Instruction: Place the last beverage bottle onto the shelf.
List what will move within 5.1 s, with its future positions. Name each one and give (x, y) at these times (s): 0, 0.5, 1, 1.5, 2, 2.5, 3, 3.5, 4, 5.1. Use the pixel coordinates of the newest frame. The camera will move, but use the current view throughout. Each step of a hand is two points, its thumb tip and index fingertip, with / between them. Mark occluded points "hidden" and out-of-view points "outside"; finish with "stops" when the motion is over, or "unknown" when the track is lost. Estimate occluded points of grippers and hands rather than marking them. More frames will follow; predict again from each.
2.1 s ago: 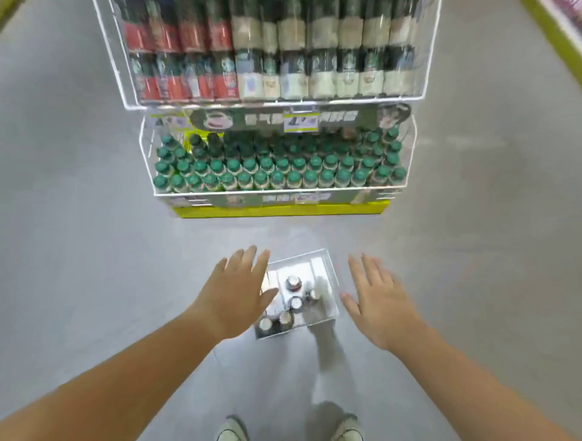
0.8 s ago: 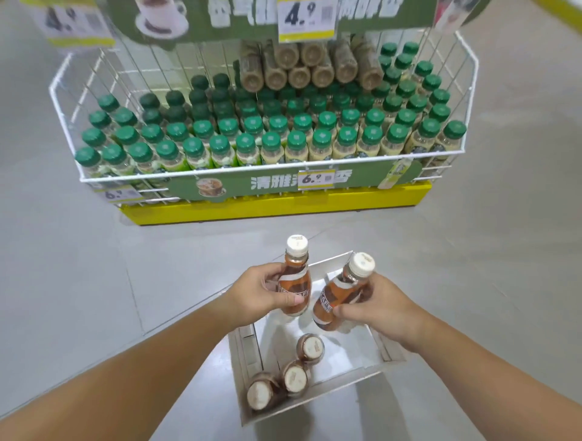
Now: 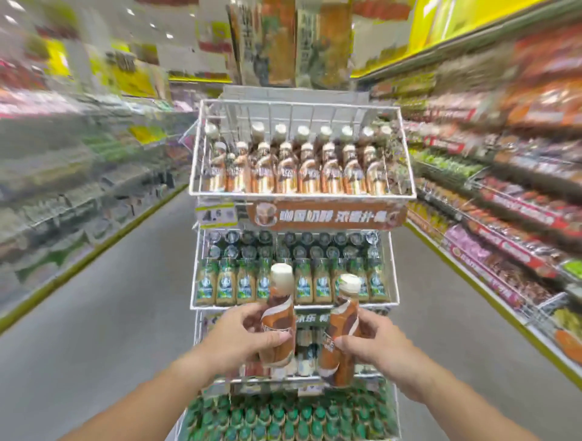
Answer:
brown Nescafe coffee bottle: (278, 317) (246, 141) (209, 142) (207, 153) (212, 164) (216, 164) (213, 158) (212, 156) (213, 153) (224, 171)
brown Nescafe coffee bottle: (340, 331) (323, 146) (271, 134) (244, 157) (246, 163) (241, 165) (241, 164) (237, 166) (242, 166) (249, 172)
left hand: (285, 342)/(285, 320) (256, 146)/(253, 143) (220, 153)/(206, 144) (219, 150)/(208, 163) (218, 155)/(207, 153) (211, 156)/(206, 155) (210, 154)/(205, 138) (211, 150)/(207, 134) (211, 153)/(204, 129) (216, 176)/(209, 168)
right hand: (335, 348)/(332, 333) (317, 158)/(317, 152) (268, 136)/(275, 128) (235, 151)/(246, 148) (237, 156)/(247, 169) (231, 154)/(246, 166) (230, 163)/(240, 164) (225, 161)/(244, 151) (231, 162)/(253, 152) (236, 170)/(260, 155)

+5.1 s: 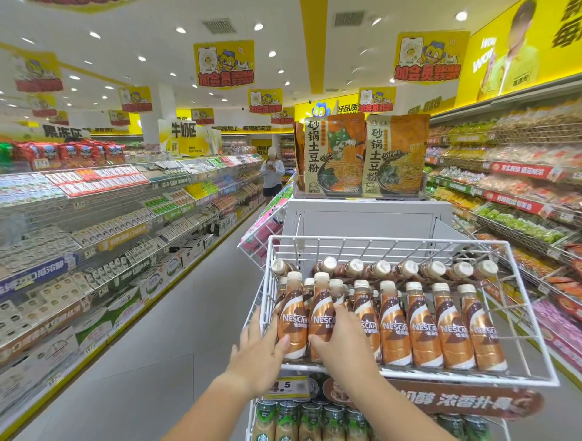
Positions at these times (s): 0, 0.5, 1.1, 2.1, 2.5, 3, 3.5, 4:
left hand: (286, 335)/(276, 312) (288, 341)/(277, 309) outside/(311, 424) outside outside outside outside outside
right hand: (311, 331)/(336, 303) (325, 344)/(342, 301) outside/(408, 422) outside outside outside outside outside

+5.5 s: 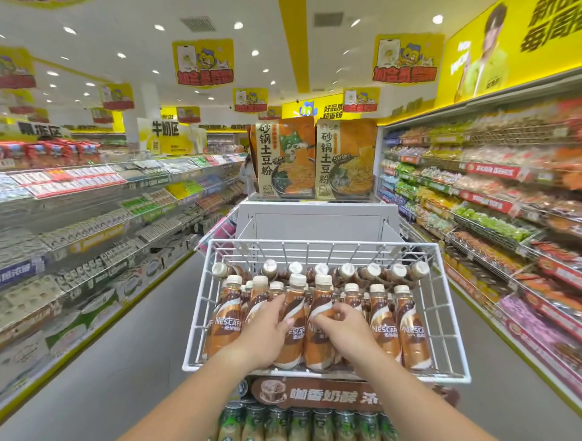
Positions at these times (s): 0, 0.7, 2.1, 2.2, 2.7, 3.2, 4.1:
left hand: (295, 316)/(286, 288) (284, 312)/(276, 288) (271, 410)/(259, 377) (274, 439)/(259, 397) outside outside outside
right hand: (314, 315)/(327, 309) (308, 312)/(327, 304) (322, 413)/(340, 366) outside/(349, 390) outside outside outside

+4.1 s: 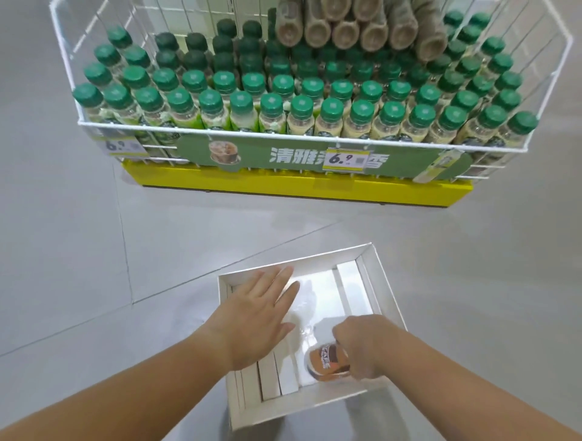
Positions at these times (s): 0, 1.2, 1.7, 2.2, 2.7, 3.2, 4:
left hand: (289, 318)/(283, 283) (247, 273)/(212, 236) unknown

